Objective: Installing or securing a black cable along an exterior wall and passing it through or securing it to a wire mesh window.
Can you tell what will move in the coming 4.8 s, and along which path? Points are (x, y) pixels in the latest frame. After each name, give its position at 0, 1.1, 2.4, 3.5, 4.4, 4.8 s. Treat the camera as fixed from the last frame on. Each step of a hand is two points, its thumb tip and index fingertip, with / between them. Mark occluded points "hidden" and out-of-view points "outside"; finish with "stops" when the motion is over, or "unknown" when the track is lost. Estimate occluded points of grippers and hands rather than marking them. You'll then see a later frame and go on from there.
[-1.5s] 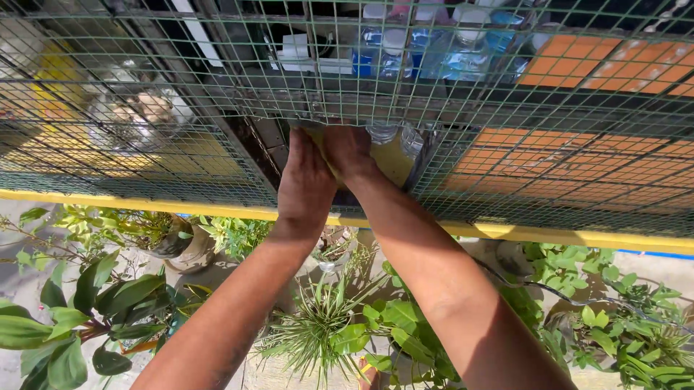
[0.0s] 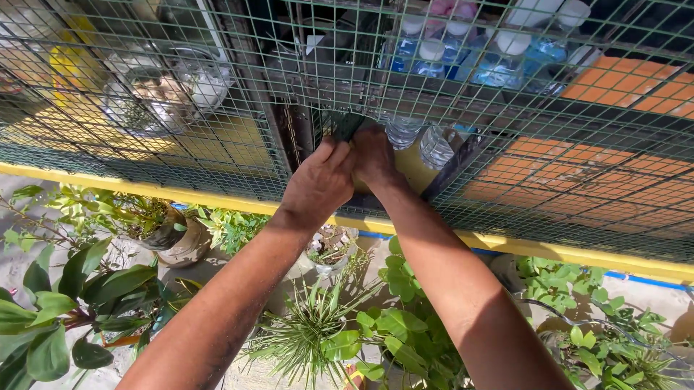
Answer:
green wire mesh flap: (343, 126) (352, 127) (343, 126) (353, 137) (356, 139) (361, 136)
black cable: (542, 307) (542, 307) (542, 307) (542, 307) (484, 280) (488, 282)
left hand: (335, 181)/(336, 167) (330, 185)/(328, 178) (373, 157)/(375, 132) (385, 124)/(386, 99) (388, 135)/(396, 100) (388, 129)/(392, 100)
right hand: (353, 148)/(356, 149) (378, 153)/(389, 117) (377, 133)/(392, 122) (373, 145)/(396, 130) (355, 177)/(380, 146) (366, 142)/(433, 118)

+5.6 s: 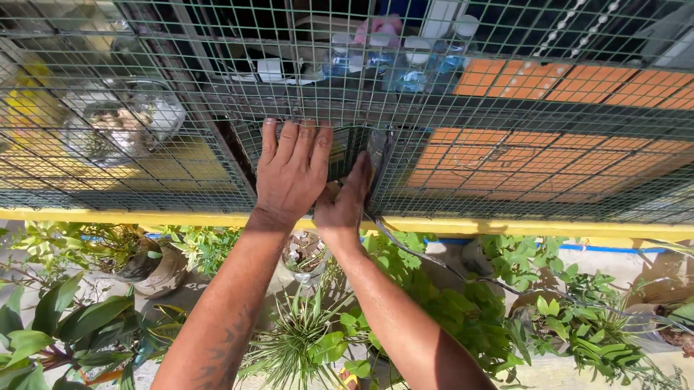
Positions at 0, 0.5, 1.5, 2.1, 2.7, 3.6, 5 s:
black cable: (439, 263) (446, 262) (458, 269) (444, 255) (444, 251) outside outside
left hand: (324, 148)/(325, 121) (330, 145)/(334, 115) (358, 158)/(361, 145) (356, 163)/(372, 139) (349, 160)/(352, 148) outside/(554, 387) outside
right hand: (326, 182)/(366, 153) (336, 237)/(342, 195) (335, 233)/(337, 210) (345, 225)/(354, 192) (342, 223)/(353, 190) outside outside

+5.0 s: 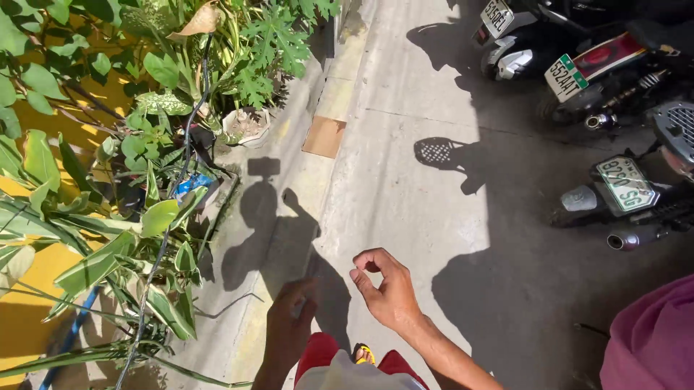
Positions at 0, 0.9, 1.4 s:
left hand: (313, 298)/(315, 280) outside outside
right hand: (355, 272)/(360, 265) outside outside

